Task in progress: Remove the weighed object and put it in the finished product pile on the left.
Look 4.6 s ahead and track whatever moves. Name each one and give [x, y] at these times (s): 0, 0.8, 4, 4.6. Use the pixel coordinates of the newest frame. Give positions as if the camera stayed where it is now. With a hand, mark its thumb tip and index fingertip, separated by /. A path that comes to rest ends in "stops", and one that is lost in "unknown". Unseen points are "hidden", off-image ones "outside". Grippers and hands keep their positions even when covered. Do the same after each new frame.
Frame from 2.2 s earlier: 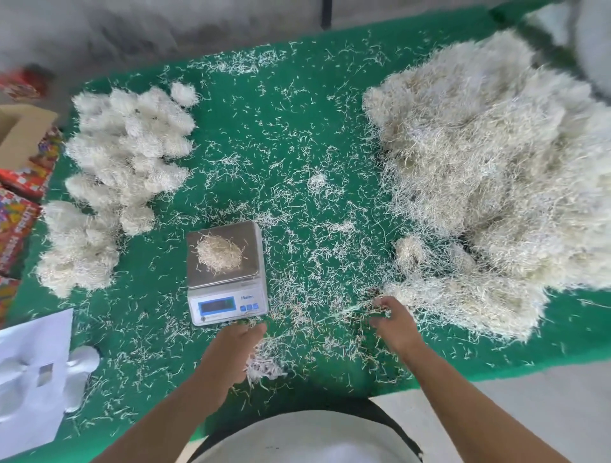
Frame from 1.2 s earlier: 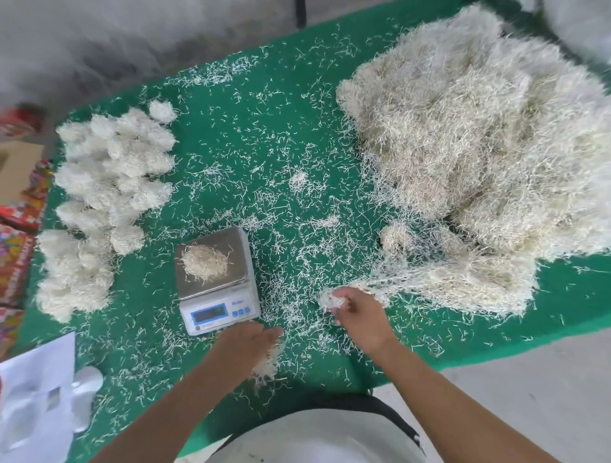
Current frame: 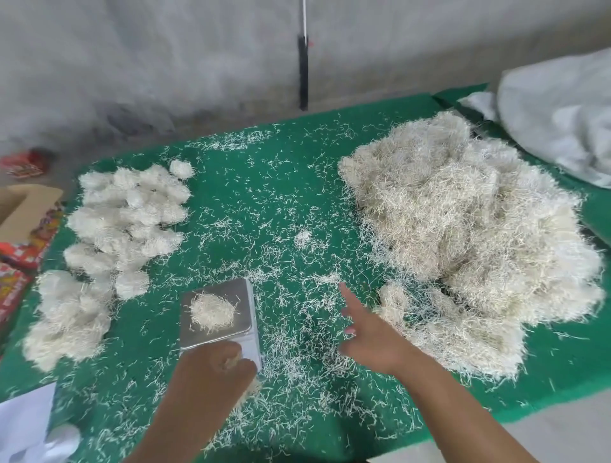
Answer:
small wad of white shredded strands: [243, 379] [150, 226] hidden [197, 299]
left hand: [247, 365]/[229, 386] [130, 200]/[149, 200] unknown
right hand: [339, 351]/[338, 280] [151, 204]/[133, 209] unknown

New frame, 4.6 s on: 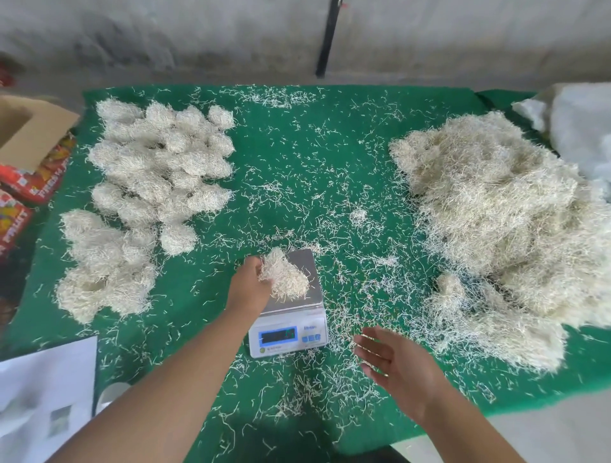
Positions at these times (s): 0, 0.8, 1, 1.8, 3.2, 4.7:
small wad of white shredded strands: [272, 265] [252, 274] stops
left hand: [270, 281]/[263, 263] [228, 304]/[227, 272] [215, 309]/[215, 279] [211, 341]/[216, 323] [384, 345]/[354, 325] [332, 262]/[334, 261]
right hand: [376, 335]/[363, 334] [372, 335]/[360, 336] [374, 339]/[362, 342] [365, 350]/[356, 352] [478, 379]/[470, 382] [443, 374]/[431, 376]

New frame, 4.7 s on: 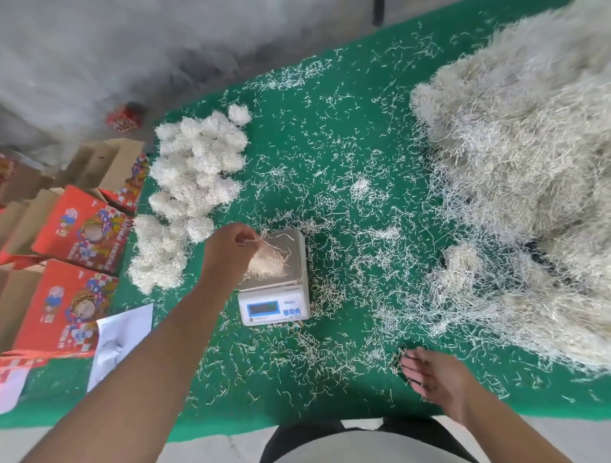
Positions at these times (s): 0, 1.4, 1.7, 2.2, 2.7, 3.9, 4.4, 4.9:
pinch of white shredded strands: hidden hidden hidden hidden hidden [243, 222] [181, 188] [254, 163]
left hand: [259, 244]/[256, 243] [207, 289]/[212, 282] [211, 293]/[217, 287] [225, 302]/[231, 294] [261, 328]/[266, 325] [229, 320]/[228, 309] [267, 244]/[247, 206] [345, 240]/[338, 223]
right hand: [417, 357]/[407, 358] [328, 332]/[327, 333] [334, 332]/[331, 332] [364, 330]/[395, 311] [382, 321]/[406, 289] [237, 220]/[239, 224] [182, 196]/[187, 202] [253, 177]/[256, 187]

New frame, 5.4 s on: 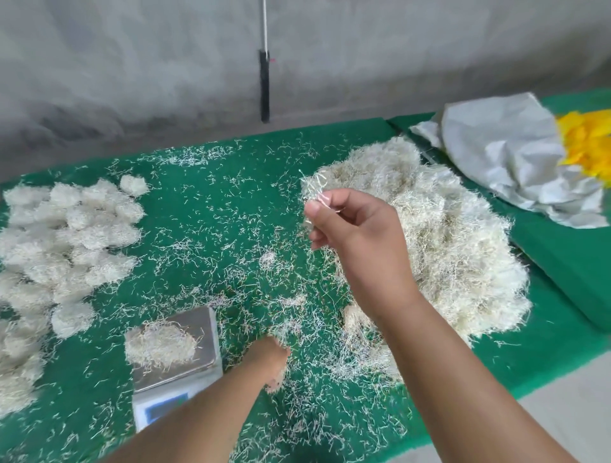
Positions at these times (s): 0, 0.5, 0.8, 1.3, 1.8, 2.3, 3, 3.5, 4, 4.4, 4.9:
pinch of white shredded strands: [315, 191] [242, 263] [160, 324] [153, 325] hidden hidden hidden hidden hidden hidden hidden
loose tuft of white shredded strands: hidden hidden hidden [282, 332] [282, 332] [282, 332] [282, 332] [284, 336] [236, 380] [249, 388] [213, 410]
left hand: [287, 349]/[272, 340] [228, 304]/[259, 308] [152, 326]/[169, 328] [130, 346]/[133, 332] [75, 388]/[81, 368] [72, 417]/[82, 398] [106, 437]/[114, 423] [147, 432]/[157, 422] [247, 389]/[245, 363] [241, 392]/[235, 406] [209, 407]/[205, 418]
right hand: [313, 210]/[312, 218] [236, 272]/[239, 278] [157, 322]/[158, 326] [163, 322]/[165, 323] [205, 333]/[198, 320] [219, 367]/[217, 355] [289, 350]/[302, 323] [291, 343]/[289, 339] [251, 382]/[244, 376] [276, 372]/[272, 377] [346, 338]/[341, 330]

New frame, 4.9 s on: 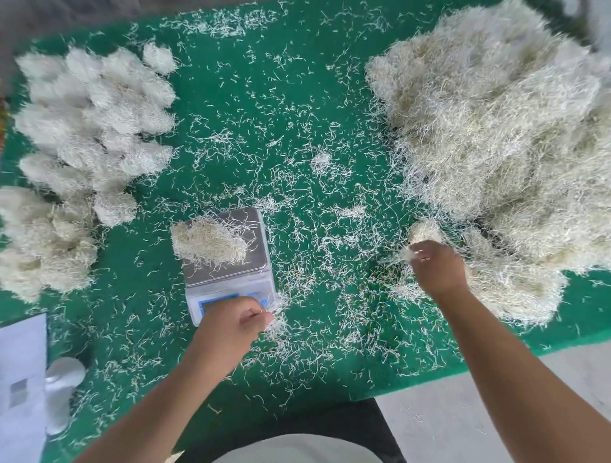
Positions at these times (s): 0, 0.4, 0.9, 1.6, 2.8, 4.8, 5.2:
ball of white shredded strands: [213, 242] [213, 242] [213, 242] [213, 242] [240, 237] hidden hidden
loose tuft of white shredded strands: [276, 316] [212, 219] hidden hidden hidden hidden hidden
left hand: [271, 312]/[267, 323] [208, 228]/[205, 223] [137, 284]/[143, 287] [205, 256]/[160, 202] [271, 242]/[265, 231] unknown
right hand: [420, 258]/[413, 249] [356, 305]/[359, 309] [335, 313]/[337, 319] [300, 310]/[302, 312] [309, 273]/[315, 255] unknown

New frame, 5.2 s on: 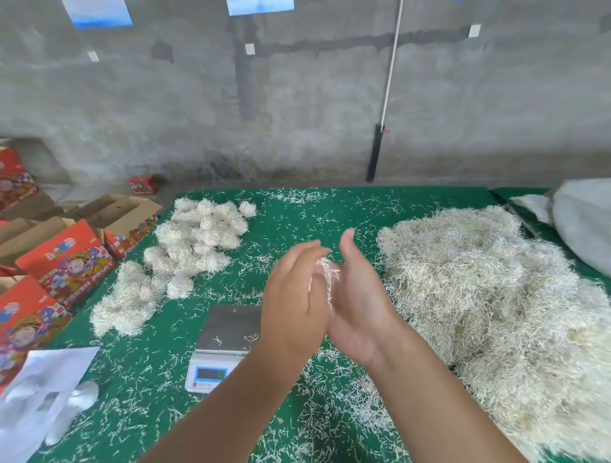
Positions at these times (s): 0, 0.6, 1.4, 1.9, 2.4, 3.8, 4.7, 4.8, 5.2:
ball of white shredded strands: hidden [300, 278] [325, 225] [332, 173] [331, 148] [319, 218] [357, 217] [346, 220] [294, 262]

